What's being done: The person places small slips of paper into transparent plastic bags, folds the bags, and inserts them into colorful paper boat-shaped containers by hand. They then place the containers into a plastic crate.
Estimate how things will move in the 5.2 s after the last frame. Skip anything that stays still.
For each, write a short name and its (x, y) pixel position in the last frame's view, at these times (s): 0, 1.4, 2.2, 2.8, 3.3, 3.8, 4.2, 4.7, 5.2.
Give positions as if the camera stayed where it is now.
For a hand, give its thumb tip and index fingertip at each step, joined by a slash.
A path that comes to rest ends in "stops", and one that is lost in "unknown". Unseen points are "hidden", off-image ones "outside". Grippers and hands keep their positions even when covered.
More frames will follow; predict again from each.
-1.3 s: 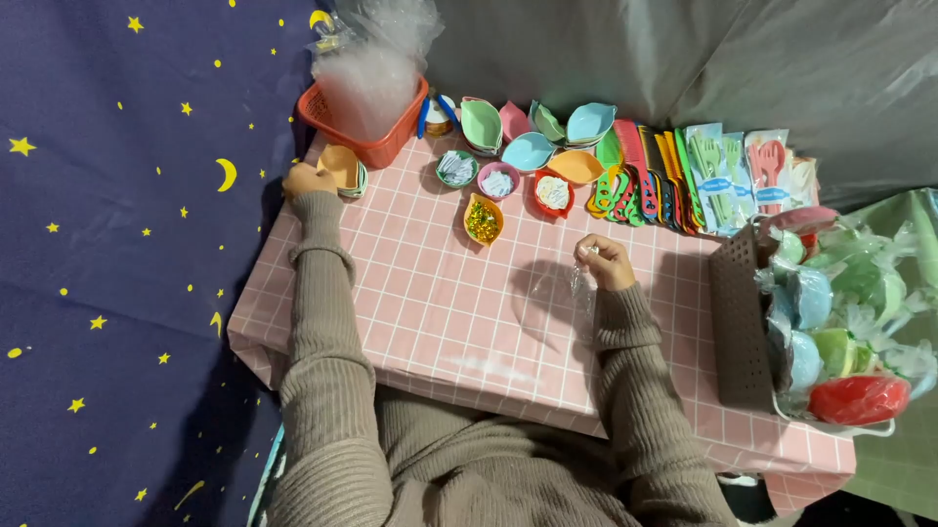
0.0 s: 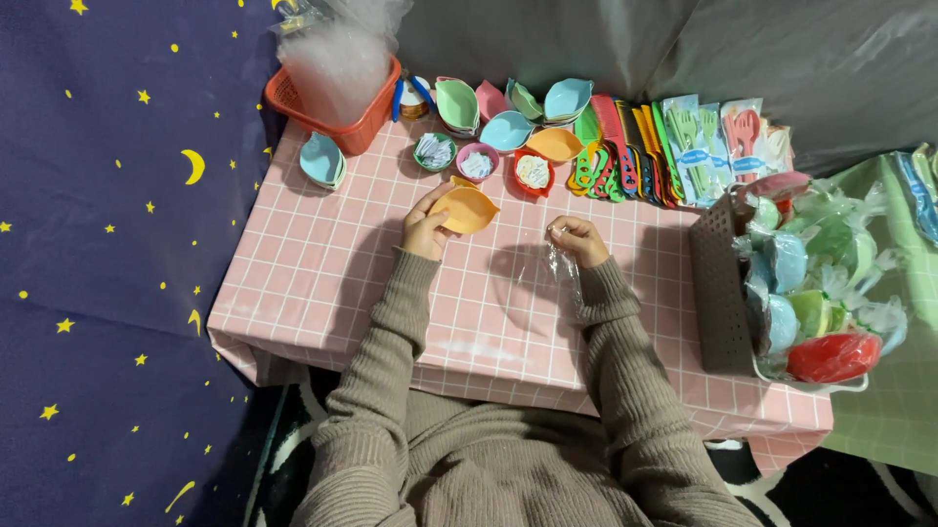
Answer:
orange leaf-shaped dish: (465, 211) (501, 244) (506, 228) (508, 226) (510, 228) (511, 226) (514, 230) stops
clear plastic bag: (555, 278) (554, 296) (537, 280) (538, 276) (517, 280) (525, 281) (523, 274) stops
left hand: (450, 210)/(448, 183) (489, 228)/(490, 217) (489, 229)/(490, 206) (491, 226)/(494, 209) (488, 225)/(490, 208) (499, 231)/(501, 207) (505, 243)/(502, 211) (499, 233)/(496, 207) (501, 232)/(502, 214)
right hand: (548, 229)/(544, 233) (529, 255)/(525, 251) (532, 247)/(530, 243) (533, 231)/(531, 216) (524, 241)/(525, 194) (525, 236)/(528, 198) (530, 229)/(534, 204) (535, 222)/(542, 212) (535, 216)/(537, 208)

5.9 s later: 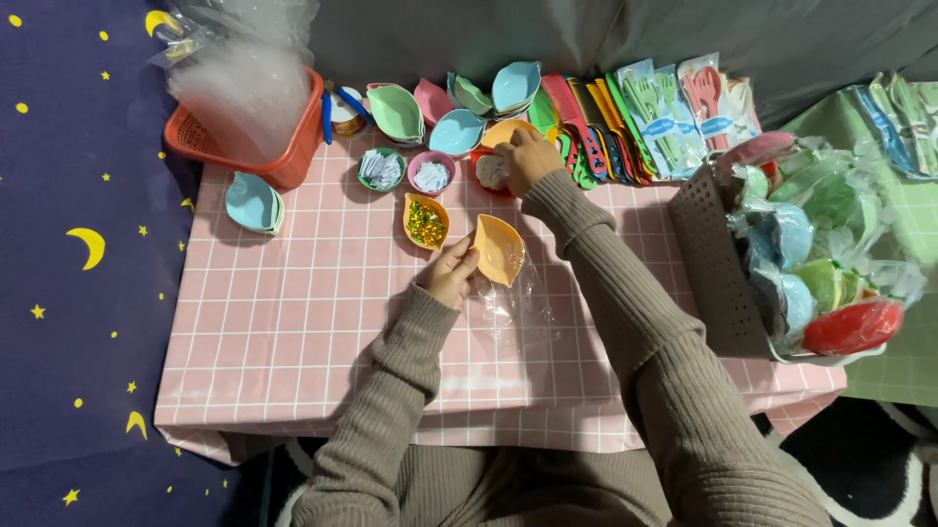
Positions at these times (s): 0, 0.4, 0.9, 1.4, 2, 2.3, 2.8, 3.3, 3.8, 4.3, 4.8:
orange leaf-shaped dish: (498, 250) (505, 219) (511, 237) (508, 228) (505, 228) (500, 227) (505, 241) (502, 257) (491, 279) (490, 257) (481, 245)
clear plastic bag: (511, 296) (509, 272) (515, 281) (511, 274) (517, 270) (512, 265) (518, 272) (504, 269) (492, 269) (490, 254) (482, 239)
heart-shaped paper slip: hidden (495, 165) (503, 166) (508, 201) (502, 222) (502, 227) (505, 240) (501, 256) (494, 279) (492, 258) (482, 243)
left hand: (472, 261)/(469, 238) (486, 214)/(492, 200) (495, 232)/(495, 215) (495, 226)/(490, 206) (491, 228)/(482, 201) (484, 224)/(479, 201) (486, 225)/(490, 198) (490, 225)/(486, 209) (477, 219)/(474, 220) (476, 220)/(475, 205) (466, 217)/(465, 218)
right hand: (500, 180)/(497, 153) (504, 169)/(510, 153) (510, 158)/(514, 151) (517, 190)/(522, 184) (514, 209)/(515, 199) (510, 211)/(498, 195) (504, 221)/(499, 194) (495, 227)/(497, 219) (487, 240)/(493, 230) (495, 227)/(496, 224) (501, 205)/(499, 178)

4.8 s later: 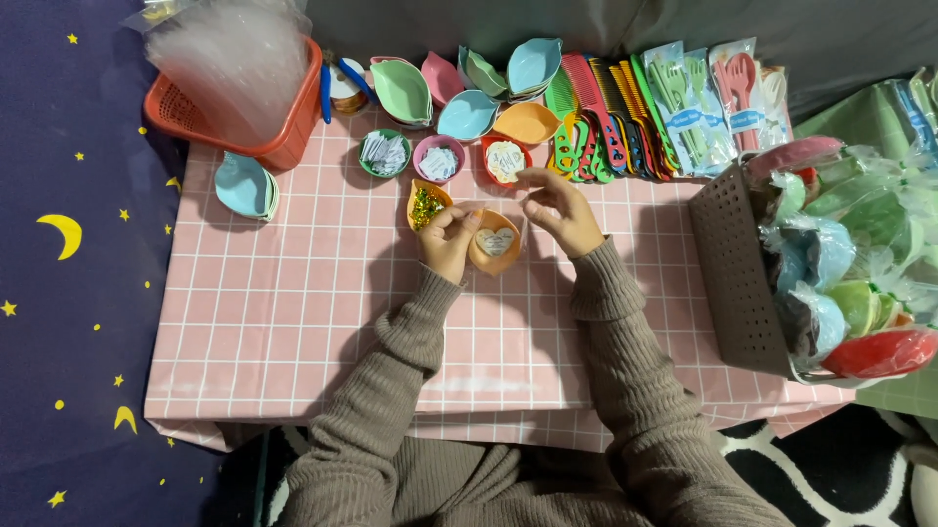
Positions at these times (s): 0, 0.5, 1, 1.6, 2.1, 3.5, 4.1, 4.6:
orange leaf-shaped dish: (492, 243) (487, 245) (494, 256) (487, 249) (487, 255) (487, 251) (488, 266) (498, 277)
clear plastic bag: (494, 237) (488, 238) (491, 252) (487, 245) (487, 250) (487, 246) (486, 260) (494, 276)
left hand: (477, 213)/(477, 213) (481, 211)/(474, 204) (488, 218)/(487, 212) (472, 210)/(471, 195) (481, 210)/(482, 211) (483, 219)/(484, 213) (489, 223)/(484, 208) (484, 221)/(483, 216)
right hand: (518, 204)/(516, 172) (489, 211)/(480, 208) (496, 208)/(494, 226) (499, 210)/(488, 209) (495, 214)/(487, 214) (495, 218)/(480, 218) (480, 236)/(478, 235) (478, 241)/(485, 250)

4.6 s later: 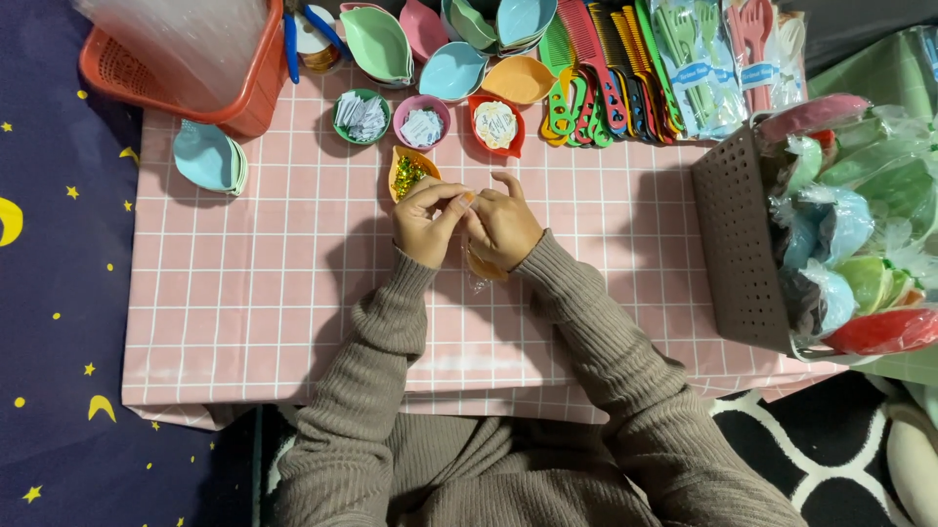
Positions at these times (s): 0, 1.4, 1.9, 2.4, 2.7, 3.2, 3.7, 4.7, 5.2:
orange leaf-shaped dish: (487, 253) (498, 217) (505, 214) (506, 212) (507, 212) (506, 213) (507, 214) (503, 220) (483, 226)
clear plastic bag: (482, 252) (498, 210) (505, 208) (506, 206) (507, 206) (506, 207) (507, 208) (501, 214) (481, 220)
left hand: (470, 193)/(469, 188) (371, 165)/(373, 163) (401, 192)/(407, 180) (403, 183)/(409, 180) (416, 181)/(422, 178) (417, 194)/(425, 177) (408, 189)/(407, 184) (406, 181)/(416, 173) (428, 179)/(431, 186)
right hand: (465, 214)/(473, 222) (489, 166)/(479, 179) (499, 161)/(488, 173) (499, 160)/(488, 172) (498, 163)/(487, 174) (494, 163)/(483, 173) (496, 164)/(486, 176) (486, 174)/(476, 184) (469, 192)/(461, 192)

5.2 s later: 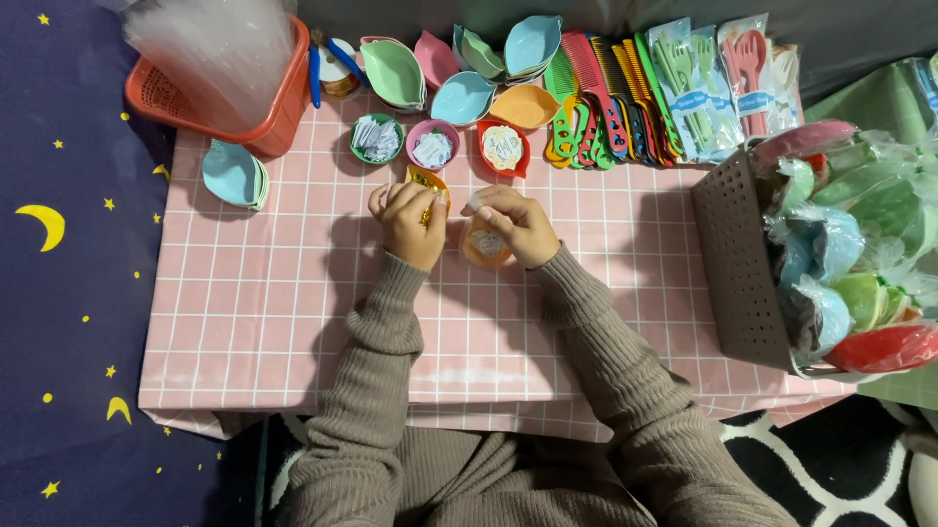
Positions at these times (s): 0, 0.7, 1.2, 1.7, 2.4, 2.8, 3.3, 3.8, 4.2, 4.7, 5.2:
gold twist tie: (438, 198) (460, 204) (466, 199) (465, 196) (464, 205) (472, 203) (474, 213) (473, 216) (472, 213) stops
left hand: (437, 197)/(440, 204) (459, 202)/(459, 202) (459, 199)/(461, 201) (455, 197)/(458, 197) (459, 201)/(456, 204) (466, 204)/(465, 209) (478, 214)/(467, 203) (479, 221)/(476, 207) (475, 213)/(473, 206) (470, 209)/(471, 205) (459, 205)/(458, 208)
right hand: (476, 209)/(468, 209) (478, 203)/(467, 202) (483, 201)/(473, 206) (485, 201)/(473, 206) (473, 208)/(469, 195) (478, 203)/(477, 191) (475, 206)/(482, 178) (471, 219)/(480, 175) (472, 213)/(485, 179) (481, 215)/(494, 202) (474, 214)/(490, 187)

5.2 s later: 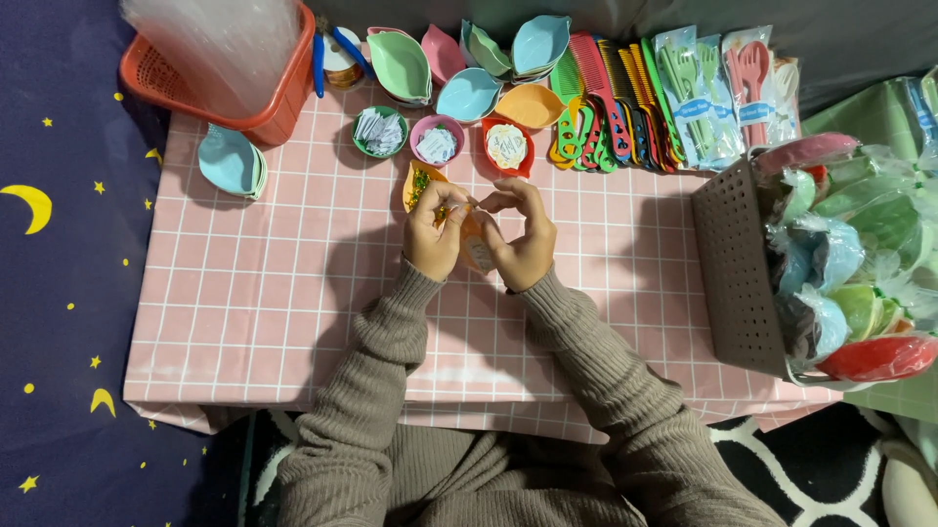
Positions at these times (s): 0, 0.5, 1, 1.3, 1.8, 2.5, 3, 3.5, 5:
orange leaf-shaped dish: (478, 243) (474, 239) (483, 253) (478, 251) (467, 248) (467, 245) (464, 237) (470, 250) (482, 265)
clear plastic bag: (478, 239) (474, 235) (481, 250) (476, 248) (466, 243) (466, 240) (463, 230) (471, 244) (484, 259)
heart-shaped paper slip: (481, 253) (474, 248) (481, 269) (475, 266) hidden hidden (463, 246) (468, 259) (477, 273)
left hand: (463, 200)/(462, 204) (467, 200)/(457, 204) (475, 206)/(471, 210) (470, 206)/(468, 202) (464, 205)/(463, 194) (461, 206)/(465, 192) (451, 188)/(445, 168) (478, 213)/(462, 168) (483, 221)/(472, 191)
right hand: (478, 210)/(497, 184) (479, 209)/(482, 206) (486, 212)/(484, 215) (481, 214)/(478, 215) (465, 222)/(465, 222) (470, 220)/(463, 226) (471, 210)/(478, 201) (480, 201)/(484, 194) (486, 200)/(489, 197)

